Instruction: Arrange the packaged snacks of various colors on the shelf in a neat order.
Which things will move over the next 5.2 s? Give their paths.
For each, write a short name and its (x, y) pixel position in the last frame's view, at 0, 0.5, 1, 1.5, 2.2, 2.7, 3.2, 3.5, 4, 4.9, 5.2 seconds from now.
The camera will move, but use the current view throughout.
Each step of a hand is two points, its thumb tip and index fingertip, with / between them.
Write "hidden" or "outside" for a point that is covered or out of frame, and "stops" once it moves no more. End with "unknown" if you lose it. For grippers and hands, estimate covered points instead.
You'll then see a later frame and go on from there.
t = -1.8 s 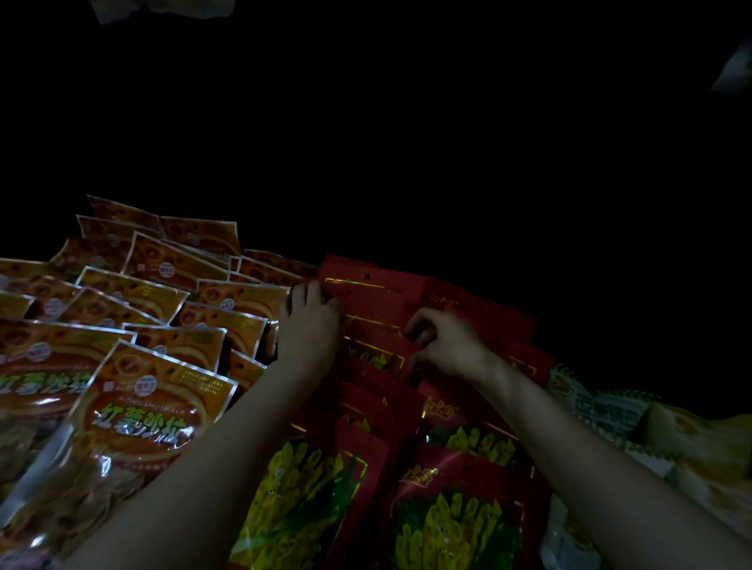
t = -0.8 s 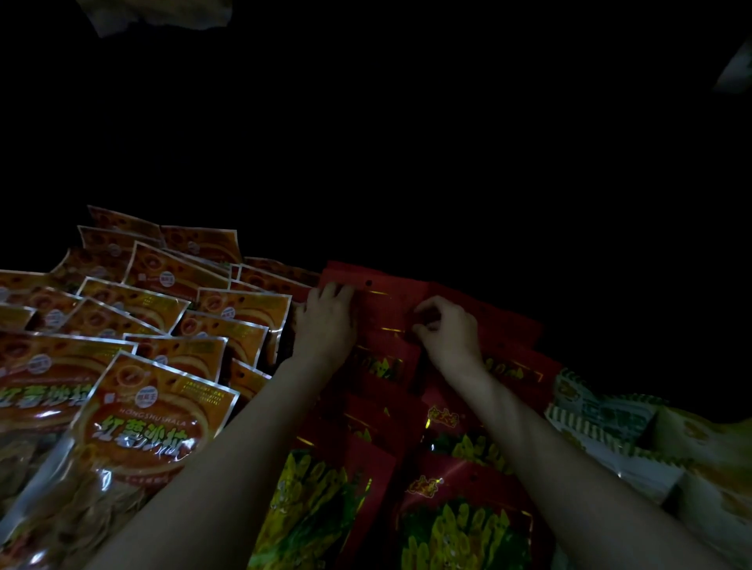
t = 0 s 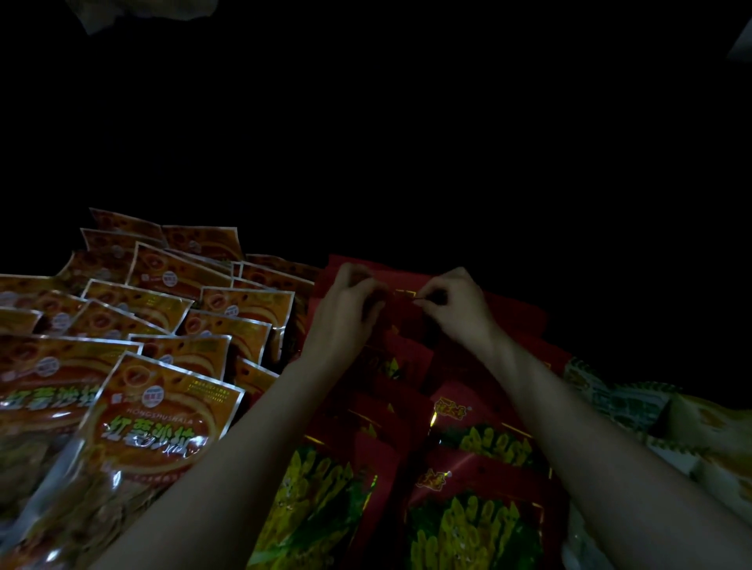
red snack bag with yellow sticks picture: (397, 306) (376, 292) (384, 286) (370, 285) (382, 291) stops
left hand: (377, 298)/(383, 281) (406, 327)/(410, 303) (379, 307)/(377, 269) (388, 311)/(390, 286) (364, 288)/(342, 254) (374, 293)/(371, 275) (412, 341)/(420, 322) (393, 332)/(399, 324) (441, 350)/(447, 339) (434, 356)/(427, 352) (445, 363)/(446, 352)
right hand: (417, 298)/(417, 293) (429, 299)/(421, 298) (423, 299)/(408, 257) (420, 301)/(398, 261) (430, 302)/(415, 263) (429, 306)/(419, 298) (520, 342)/(512, 315) (494, 318)/(485, 308) (513, 342)/(510, 331) (515, 336)/(509, 324) (525, 340)/(521, 341)

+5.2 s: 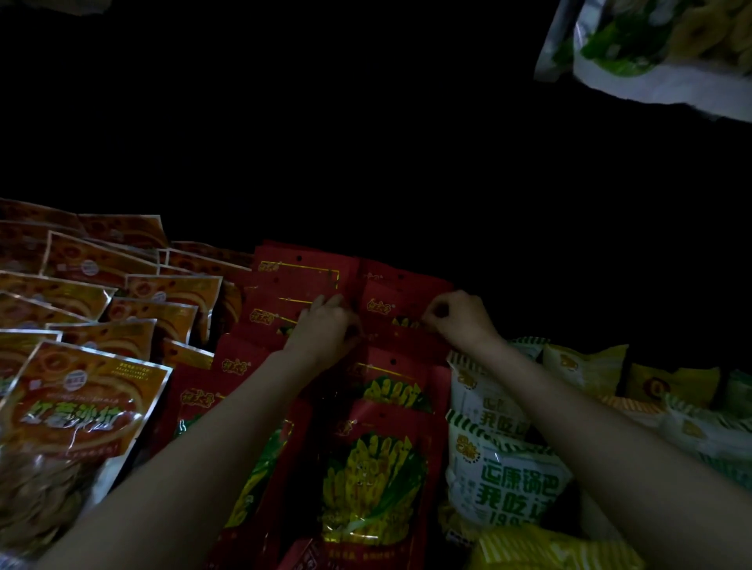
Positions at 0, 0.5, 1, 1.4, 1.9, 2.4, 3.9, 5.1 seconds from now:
red snack bag with yellow sticks picture: (301, 268) (301, 268) (301, 268) (301, 268) (301, 268) (301, 268) (302, 281) (303, 283)
left hand: (360, 331)/(363, 322) (354, 318)/(366, 283) (354, 324)/(369, 292) (349, 302)/(352, 278) (232, 346)/(234, 313) (268, 310)/(268, 283) (282, 290)/(274, 265) (253, 241)/(258, 232)
right hand: (428, 308)/(427, 310) (445, 305)/(443, 301) (414, 316)/(425, 283) (435, 294)/(434, 261) (346, 313)/(330, 276) (322, 284)/(315, 268) (353, 267)/(335, 250) (335, 257)/(337, 252)

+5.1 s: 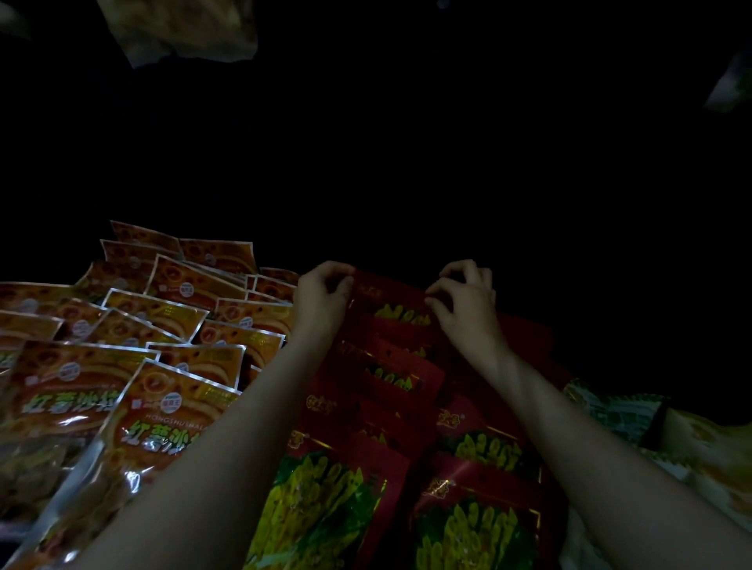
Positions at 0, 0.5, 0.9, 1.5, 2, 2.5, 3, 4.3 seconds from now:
red snack bag with yellow sticks picture: (394, 320) (495, 275) (537, 293) (488, 355) (506, 364) (488, 364) (498, 378) (538, 356)
left hand: (346, 273)/(350, 265) (395, 314)/(394, 296) (457, 364)/(464, 341) (454, 377)/(459, 360) (455, 381)/(461, 366) (459, 378)/(463, 361) (456, 381)/(460, 366) (387, 323)/(396, 322)
right hand: (427, 294)/(428, 288) (578, 216)/(568, 206) (619, 233)/(610, 223) (534, 321)/(526, 311) (559, 321)/(544, 309) (543, 332)/(516, 312) (521, 387)/(514, 361) (611, 305)/(588, 283)

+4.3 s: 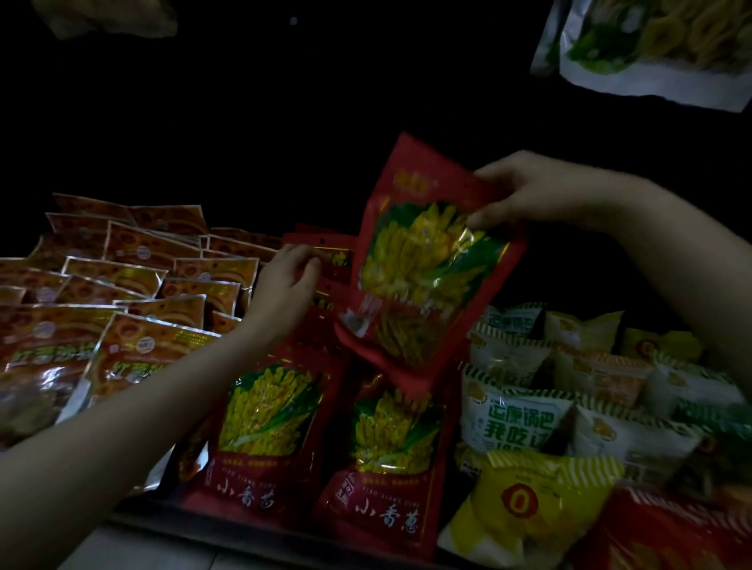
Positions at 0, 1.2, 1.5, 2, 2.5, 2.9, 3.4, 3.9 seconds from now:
red snack bag with yellow sticks picture: (425, 268) (391, 452) (391, 456) (388, 461) (388, 443) (386, 447) (383, 429) (383, 429)
left hand: (316, 256)/(326, 256) (389, 519)/(411, 419) (373, 530)/(414, 445) (383, 519)/(410, 427) (389, 511)/(413, 420) (396, 416)/(405, 361) (405, 320)/(404, 279) (396, 300)/(394, 270)
right hand: (463, 223)/(453, 210) (406, 366)/(395, 322) (406, 323)/(409, 298) (404, 343)/(413, 323) (392, 332)/(412, 295) (415, 317)/(416, 296) (455, 287)/(454, 276) (447, 277)/(447, 259)

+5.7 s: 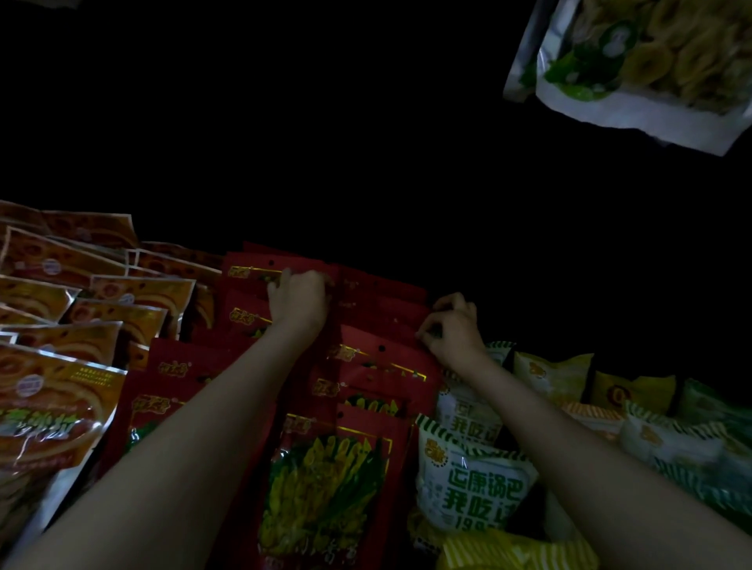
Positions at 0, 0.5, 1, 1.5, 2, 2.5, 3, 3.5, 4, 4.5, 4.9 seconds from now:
left hand: (321, 287)/(326, 276) (316, 287)/(324, 269) (192, 315)/(207, 288) (202, 294)/(218, 284) (182, 328)/(193, 329) (207, 314)/(207, 315) (216, 299)/(221, 262) (231, 297)/(234, 270) (240, 296)/(245, 274) (242, 298)/(253, 281) (237, 296)/(251, 284)
right hand: (417, 326)/(418, 331) (407, 316)/(413, 316) (308, 305)/(308, 274) (304, 277)/(311, 262) (261, 313)/(261, 300) (278, 309)/(268, 296) (304, 288)/(291, 264) (319, 269)/(312, 263) (332, 272)/(324, 261) (325, 290)/(309, 283) (326, 295)/(313, 290)

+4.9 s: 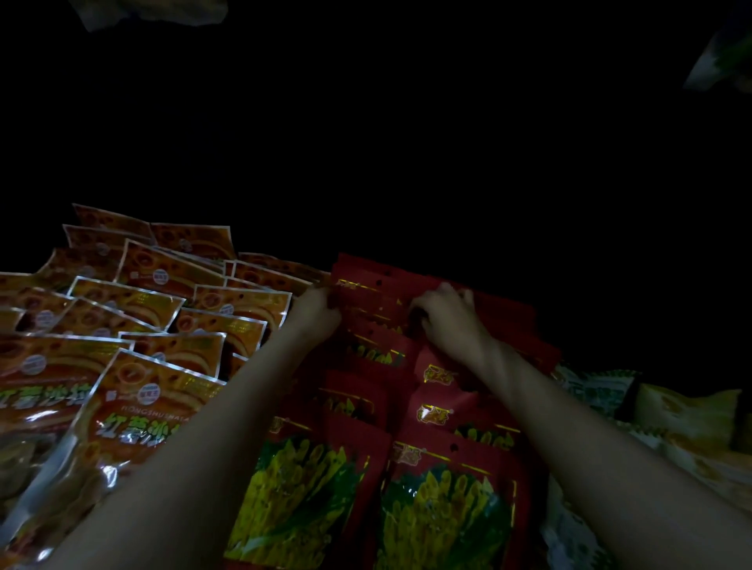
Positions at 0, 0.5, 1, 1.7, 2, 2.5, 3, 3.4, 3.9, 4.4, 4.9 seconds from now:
orange sweet potato snack bag: (123, 447) (123, 447) (123, 447) (123, 447) (105, 476) (96, 473) (90, 476) (63, 486) (75, 483) (87, 480) (84, 473)
left hand: (332, 310)/(343, 297) (289, 328)/(300, 318) (304, 385)/(304, 339) (225, 342)/(232, 319) (163, 388)/(148, 338) (101, 389)/(100, 373) (102, 384)/(110, 367) (126, 389)/(82, 362) unknown
right hand: (422, 311)/(405, 305) (374, 360)/(373, 346) (365, 389)/(375, 366) (318, 315)/(319, 323) (214, 332)/(224, 304) (239, 326)/(234, 298) (213, 331)/(209, 330) (214, 334)/(237, 341) unknown

